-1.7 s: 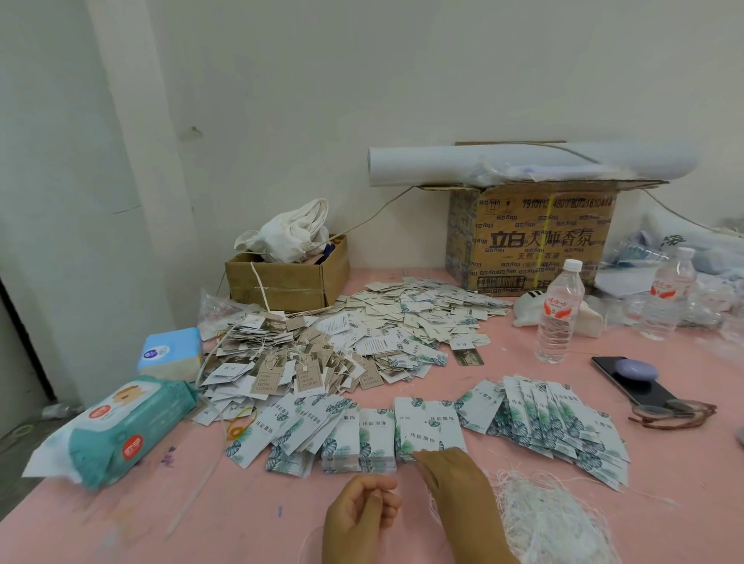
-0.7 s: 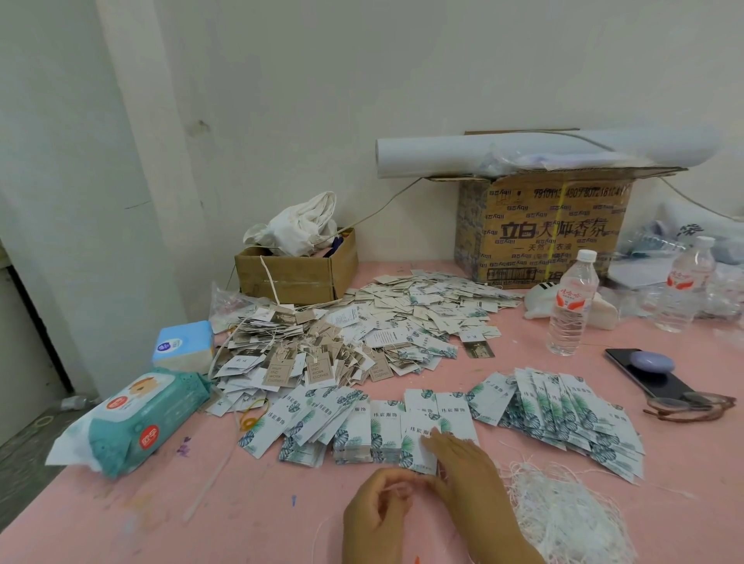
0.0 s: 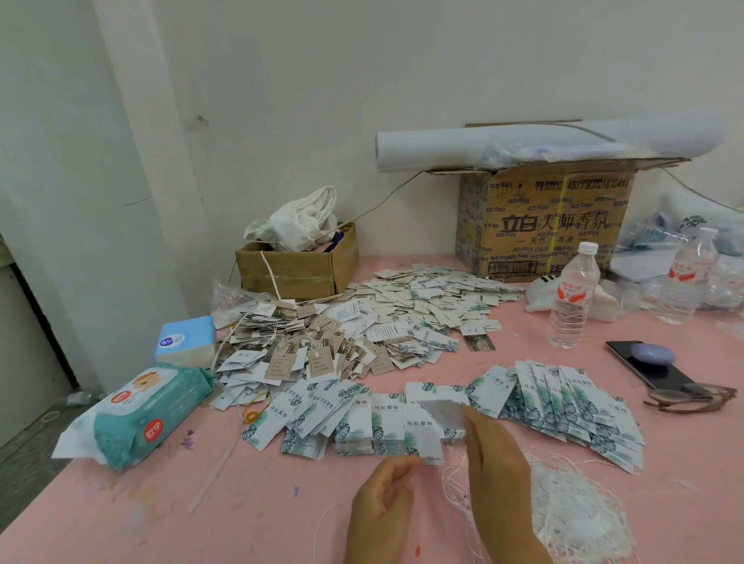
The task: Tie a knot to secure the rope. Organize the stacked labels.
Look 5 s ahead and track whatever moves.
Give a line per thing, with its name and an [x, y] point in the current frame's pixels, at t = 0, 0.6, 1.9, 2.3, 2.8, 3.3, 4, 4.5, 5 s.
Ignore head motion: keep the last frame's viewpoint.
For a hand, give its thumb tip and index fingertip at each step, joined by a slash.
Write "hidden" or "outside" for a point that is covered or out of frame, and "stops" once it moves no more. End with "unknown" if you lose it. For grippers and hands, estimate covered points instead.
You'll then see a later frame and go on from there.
white label with green leaf print: [448, 416] [439, 445] [367, 450] [365, 452] [395, 468] [389, 476] [393, 485] [394, 482] [399, 481]
white label with green leaf print: [422, 435] [422, 435] [388, 417] [388, 422] [398, 480] [392, 483] hidden hidden hidden
thin white tag string: hidden hidden hidden hidden hidden hidden [431, 473] [453, 451] [437, 477]
left hand: [402, 496]/[428, 467] [411, 459]/[390, 422] [367, 474]/[359, 447] [368, 461]/[355, 447] [383, 472]/[396, 438] [389, 470]/[377, 427] [426, 479]/[423, 451] [425, 476]/[431, 478] [437, 489]/[440, 493]
right hand: [466, 427]/[461, 411] [466, 429]/[454, 424] [389, 501]/[391, 449] [427, 442]/[420, 423] [406, 499]/[407, 481] [447, 478]/[448, 451] [431, 466]/[429, 472] [490, 429]/[483, 431] [444, 451]/[444, 454]

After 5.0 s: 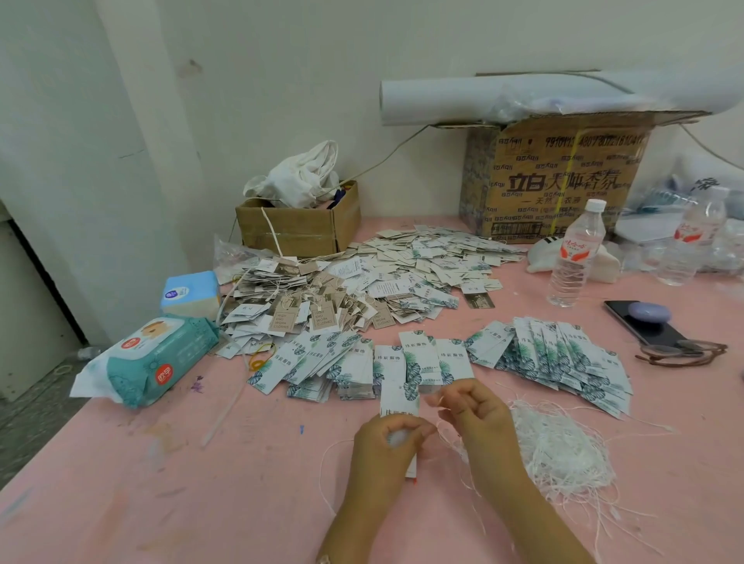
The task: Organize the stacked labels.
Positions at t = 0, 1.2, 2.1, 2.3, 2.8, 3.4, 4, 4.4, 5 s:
white label with green leaf print: [399, 419] [397, 422] [407, 432] [408, 431] [412, 440] stops
thin white tag string: [435, 416] [414, 417] [432, 408] [427, 402] [421, 412] [434, 401] [427, 406] [424, 410] [429, 405]
left hand: [435, 427]/[438, 429] [411, 407]/[427, 432] [409, 429]/[413, 389] [410, 427]/[421, 383] [418, 423]/[428, 391] [423, 426]/[425, 390] [423, 423]/[429, 391] [431, 428]/[433, 403] [431, 433]/[432, 405]
right hand: [442, 393]/[442, 396] [409, 424]/[408, 409] [428, 407]/[426, 400] [422, 412]/[422, 407] [420, 419]/[422, 414] [438, 410]/[436, 406] [425, 414]/[425, 410] [425, 418]/[425, 414] [429, 417]/[429, 410]

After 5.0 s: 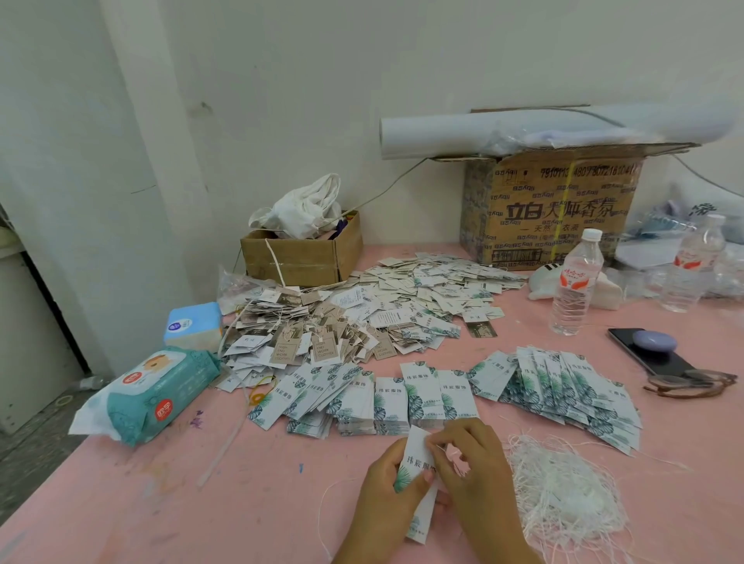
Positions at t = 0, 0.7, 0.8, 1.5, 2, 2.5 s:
left hand: [433, 472]/[433, 443] [431, 467]/[436, 446] [424, 460]/[436, 446] [434, 463]/[434, 445] [426, 457]/[437, 445] [418, 453]/[433, 444]

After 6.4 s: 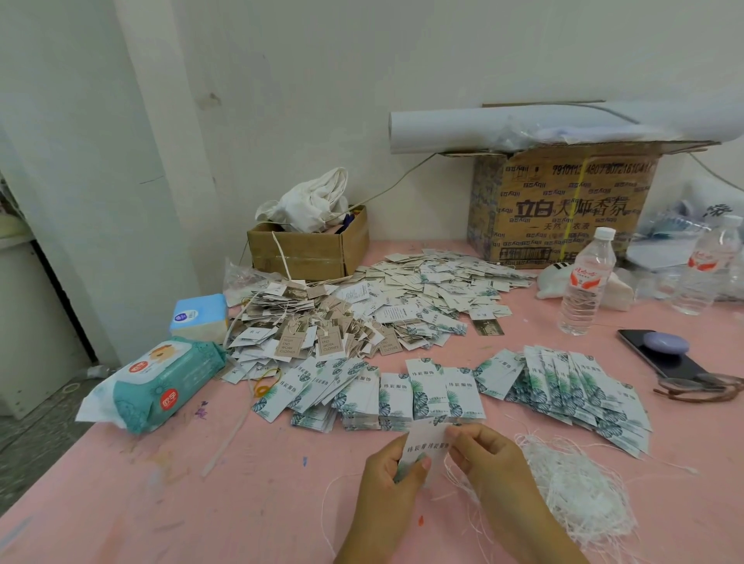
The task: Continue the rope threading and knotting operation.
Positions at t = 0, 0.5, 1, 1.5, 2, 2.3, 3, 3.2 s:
white label with green leaf print: [428, 454] [429, 455] [447, 475] [449, 471] [447, 477] [444, 476] [440, 483] [450, 479]
white label with green leaf print: hidden hidden [413, 469] [424, 480] [422, 494] [422, 493] [418, 497] [406, 472]

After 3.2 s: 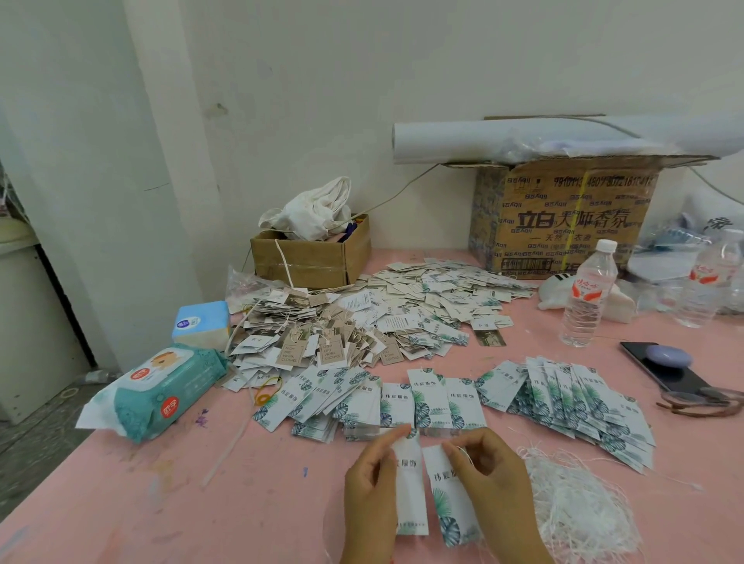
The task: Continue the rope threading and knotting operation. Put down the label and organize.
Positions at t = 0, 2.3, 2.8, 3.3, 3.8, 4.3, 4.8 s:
white label with green leaf print: [452, 493] [442, 505] [441, 500] [423, 500] [421, 499] [432, 508] [429, 517]
thin white tag string: [457, 451] [458, 454] [460, 450] [421, 452] [383, 450] [415, 458] [426, 456]
right hand: [441, 450]/[448, 454] [431, 458]/[443, 443] [442, 457]/[446, 462] [429, 463]/[426, 464] [441, 460]/[438, 459] [448, 463]/[439, 442] [426, 462]/[426, 450]

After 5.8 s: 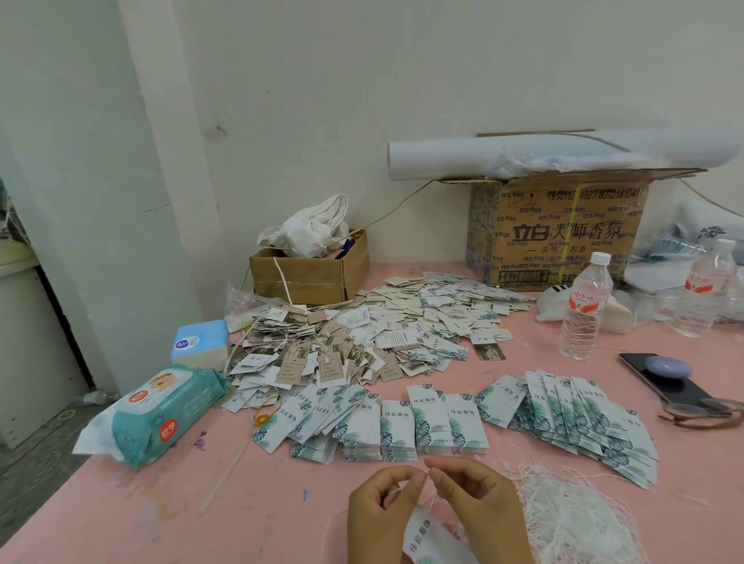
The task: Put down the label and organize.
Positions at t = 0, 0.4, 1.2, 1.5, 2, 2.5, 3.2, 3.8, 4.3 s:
white label with green leaf print: [434, 542] [431, 539] [422, 529] [401, 509] [420, 485] [438, 462] [546, 399] stops
thin white tag string: [425, 473] [424, 478] [389, 485] [355, 463] [353, 456] [372, 452] hidden hidden hidden
left hand: [424, 480]/[426, 482] [433, 486]/[428, 486] [384, 462]/[393, 467] [332, 450]/[353, 441] [329, 450]/[349, 426] [350, 451]/[369, 453] [371, 465]/[382, 467] stops
right hand: [423, 484]/[424, 470] [423, 485]/[419, 473] [410, 493]/[426, 432] [399, 514]/[403, 457] [434, 490]/[423, 469] [452, 466]/[444, 447] [566, 413]/[572, 406] [440, 429]/[445, 380] [443, 436]/[439, 418]

